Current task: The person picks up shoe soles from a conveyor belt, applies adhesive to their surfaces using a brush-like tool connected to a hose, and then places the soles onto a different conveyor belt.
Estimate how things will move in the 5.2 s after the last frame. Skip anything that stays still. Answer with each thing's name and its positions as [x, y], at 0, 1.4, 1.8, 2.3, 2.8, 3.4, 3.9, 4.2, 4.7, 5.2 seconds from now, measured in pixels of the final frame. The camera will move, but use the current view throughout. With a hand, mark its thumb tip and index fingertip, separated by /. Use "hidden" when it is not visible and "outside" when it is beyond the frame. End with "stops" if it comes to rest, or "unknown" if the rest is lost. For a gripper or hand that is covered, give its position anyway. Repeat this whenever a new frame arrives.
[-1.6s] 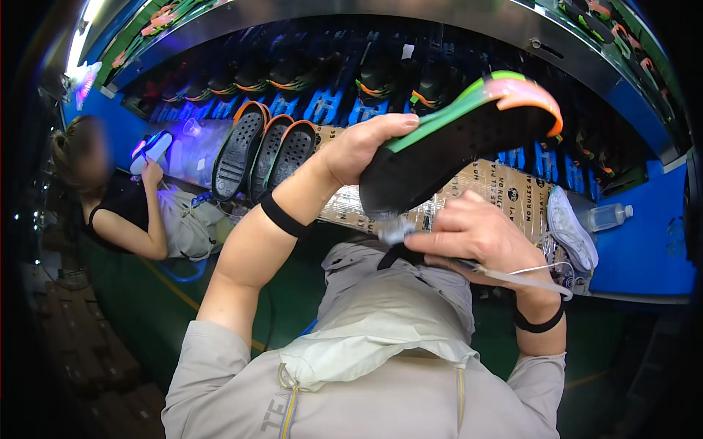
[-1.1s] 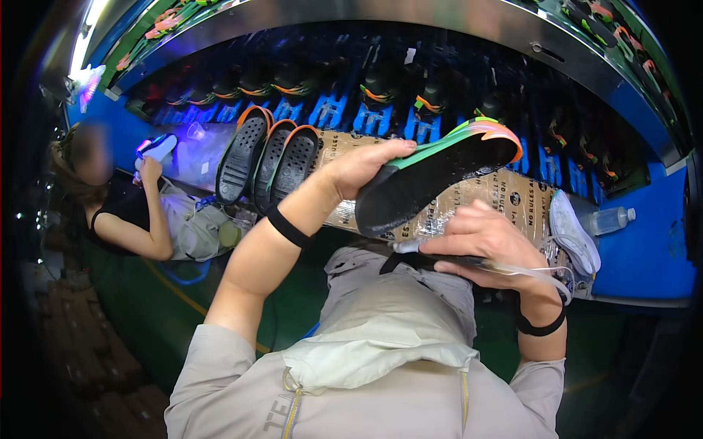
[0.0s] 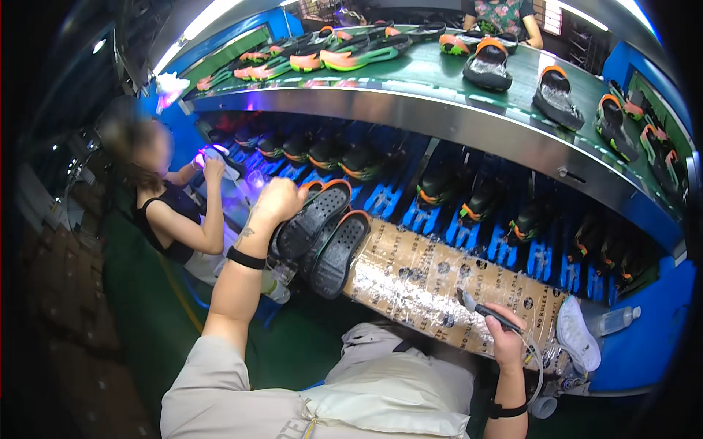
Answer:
glue brush with hose: [489, 313] [517, 311] [459, 281] [444, 327] [435, 291] [425, 309] [416, 338] [427, 331] [439, 324] [459, 315]
black sole with orange-green trim: [366, 52] [396, 223] [422, 295] [421, 286] [422, 300] [402, 273] [394, 237] [428, 231] [477, 269] [440, 231]
left hand: [305, 183]/[295, 187] [392, 213]/[414, 211] [392, 260]/[441, 265] [395, 255]/[439, 262] [395, 264]/[440, 270] [376, 238]/[433, 250] [350, 207]/[426, 215] [383, 192]/[449, 199] [500, 230]/[487, 263] [419, 195]/[450, 215]
right hand: [485, 318]/[487, 306] [511, 313]/[512, 301] [457, 282]/[458, 271] [441, 327]/[440, 313] [432, 303]/[431, 286] [411, 327]/[411, 308] [410, 344]/[401, 324] [424, 334]/[417, 313] [438, 334]/[426, 315] [456, 323]/[451, 306]

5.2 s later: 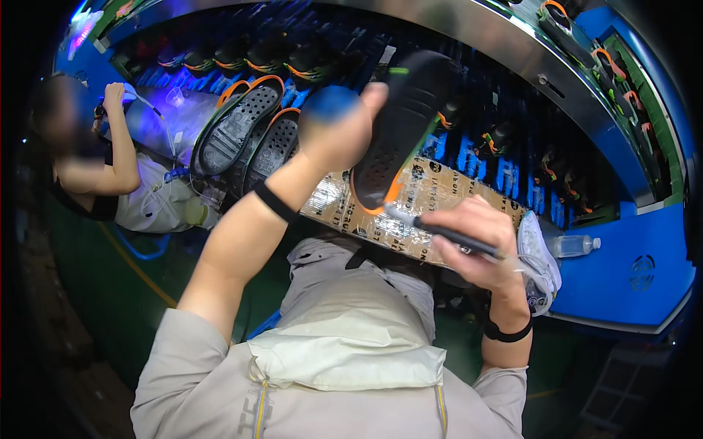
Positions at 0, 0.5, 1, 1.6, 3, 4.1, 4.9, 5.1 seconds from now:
glue brush with hose: [439, 230] [437, 212] [400, 222] [400, 186] [395, 267] [417, 249] [488, 204] [474, 222]
black sole with orange-green trim: [401, 130] [357, 227] [384, 194] [377, 191] [358, 120] [430, 178] outside outside
left hand: [378, 85]/[412, 111] [323, 200]/[365, 217] [351, 194]/[390, 194] [347, 186]/[393, 182] [315, 118]/[400, 122] [409, 134]/[422, 151] outside outside
right hand: [435, 240]/[430, 219] [436, 210]/[433, 203] [394, 224]/[395, 212] [401, 193]/[404, 171] [393, 277]/[386, 250] [417, 265]/[409, 242] [488, 215]/[491, 197] [471, 230]/[476, 214]

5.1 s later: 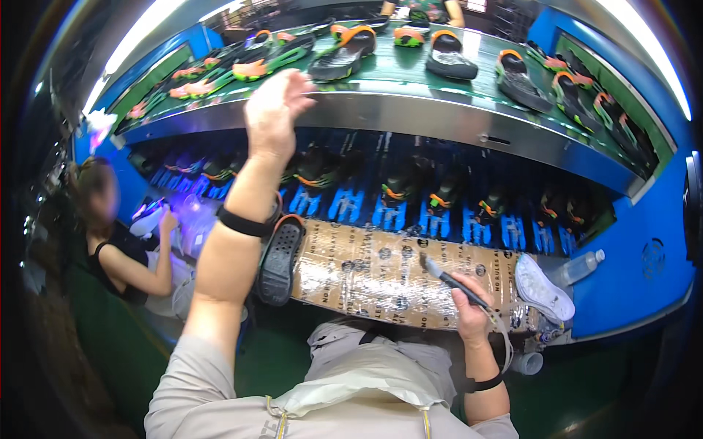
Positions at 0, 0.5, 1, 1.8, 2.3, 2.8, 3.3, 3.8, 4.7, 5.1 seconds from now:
glue brush with hose: [453, 282] [441, 289] [456, 287] [442, 280] [412, 245] [404, 300] [394, 258] [413, 277] [385, 288] [386, 308]
black sole with orange-green trim: [272, 60] [274, 59] [284, 50] [366, 255] [385, 270] [377, 265] [367, 289] [379, 267] [333, 231] [337, 212]
left hand: [286, 73]/[301, 71] [252, 61]/[253, 55] [262, 79]/[239, 54] [365, 271]/[372, 251] [364, 266]/[390, 260] [345, 255]/[385, 254] [341, 280]/[376, 275] [360, 255]/[395, 255] [292, 214]/[360, 207] [288, 193]/[369, 191]
right hand: [451, 290]/[454, 275] [439, 295]/[441, 280] [453, 291]/[453, 280] [440, 283]/[437, 270] [406, 249]/[406, 238] [401, 303]/[396, 288] [387, 275]/[384, 259] [403, 286]/[402, 272] [379, 305]/[378, 287] [382, 313]/[375, 295]

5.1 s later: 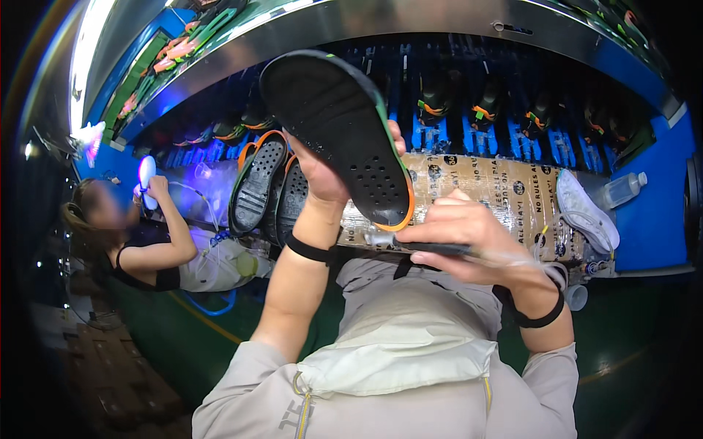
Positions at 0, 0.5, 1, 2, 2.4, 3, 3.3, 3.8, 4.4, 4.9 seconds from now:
glue brush with hose: [417, 245] [418, 234] [417, 224] [422, 173] [409, 228] [392, 201] [383, 226] [375, 240] [385, 267] [397, 238]
black sole with orange-green trim: [341, 137] [434, 130] [440, 153] [399, 213] [394, 201] [386, 188] [374, 175] [339, 146] [346, 126] [422, 133]
left hand: [276, 129]/[373, 105] [392, 82]/[438, 108] [436, 101]/[440, 145] [371, 219]/[409, 211] [360, 206]/[402, 197] [351, 198]/[397, 180] [335, 193]/[385, 169] [303, 171]/[370, 152] [288, 144]/[365, 127] [352, 129]/[395, 133]
right hand: [413, 250]/[402, 229] [421, 237]/[402, 221] [420, 239]/[399, 224] [407, 180]/[408, 170] [397, 234]/[397, 222] [386, 200]/[378, 182] [379, 226]/[368, 209] [379, 248]/[360, 231] [390, 269]/[368, 251] [405, 253]/[383, 235]

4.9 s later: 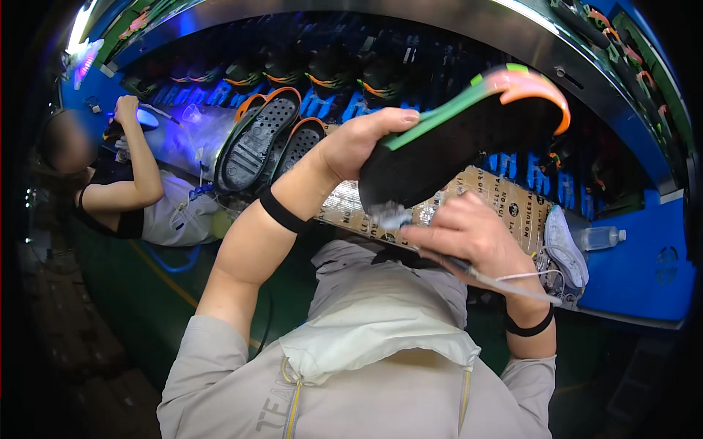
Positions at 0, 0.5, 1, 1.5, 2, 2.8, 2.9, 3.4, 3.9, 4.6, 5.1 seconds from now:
glue brush with hose: [423, 239] [472, 188] [524, 181] [492, 206] [493, 206] [434, 161] [432, 159] [450, 178] [415, 190] [398, 229] [406, 239]
black sole with orange-green trim: [461, 137] [432, 176] outside outside outside hidden hidden hidden hidden hidden hidden
black sole with orange-green trim: hidden hidden outside outside outside [401, 200] [405, 201] [400, 191] [400, 195] [351, 133] [369, 98]
left hand: [404, 113]/[442, 130] [389, 155]/[425, 163] outside outside outside [360, 166]/[412, 166] [366, 166]/[414, 165] [364, 159]/[415, 158] [358, 157]/[411, 155] [302, 105]/[387, 99] [310, 62]/[403, 65]
right hand: [425, 255]/[411, 234] [471, 201]/[467, 178] [524, 196]/[529, 172] [493, 219]/[499, 198] [491, 210]/[490, 197] [430, 162]/[428, 151] [424, 163]/[423, 151] [436, 189]/[436, 172] [416, 196]/[416, 173] [394, 241]/[389, 214] [406, 248]/[399, 221]

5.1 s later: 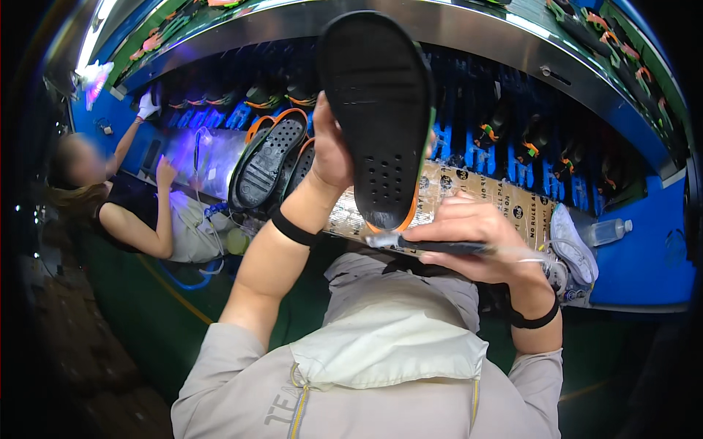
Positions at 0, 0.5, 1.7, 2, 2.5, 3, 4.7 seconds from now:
glue brush with hose: [420, 245] [430, 228] [442, 188] [419, 191] [428, 167] [420, 192] [432, 237]
black sole with orange-green trim: [379, 119] [460, 148] [392, 216] [407, 202] [410, 206] [397, 189] [451, 163]
left hand: [324, 87]/[407, 87] [461, 97]/[474, 141] [367, 212]/[408, 213] [375, 207]/[412, 200] [372, 205]/[419, 196] [352, 193]/[410, 181] [416, 143]/[437, 147]
right hand: [420, 253]/[412, 229] [432, 237]/[420, 219] [436, 188]/[434, 184] [416, 196]/[417, 184] [424, 172]/[425, 154] [413, 211]/[410, 191] [436, 255]/[422, 234]

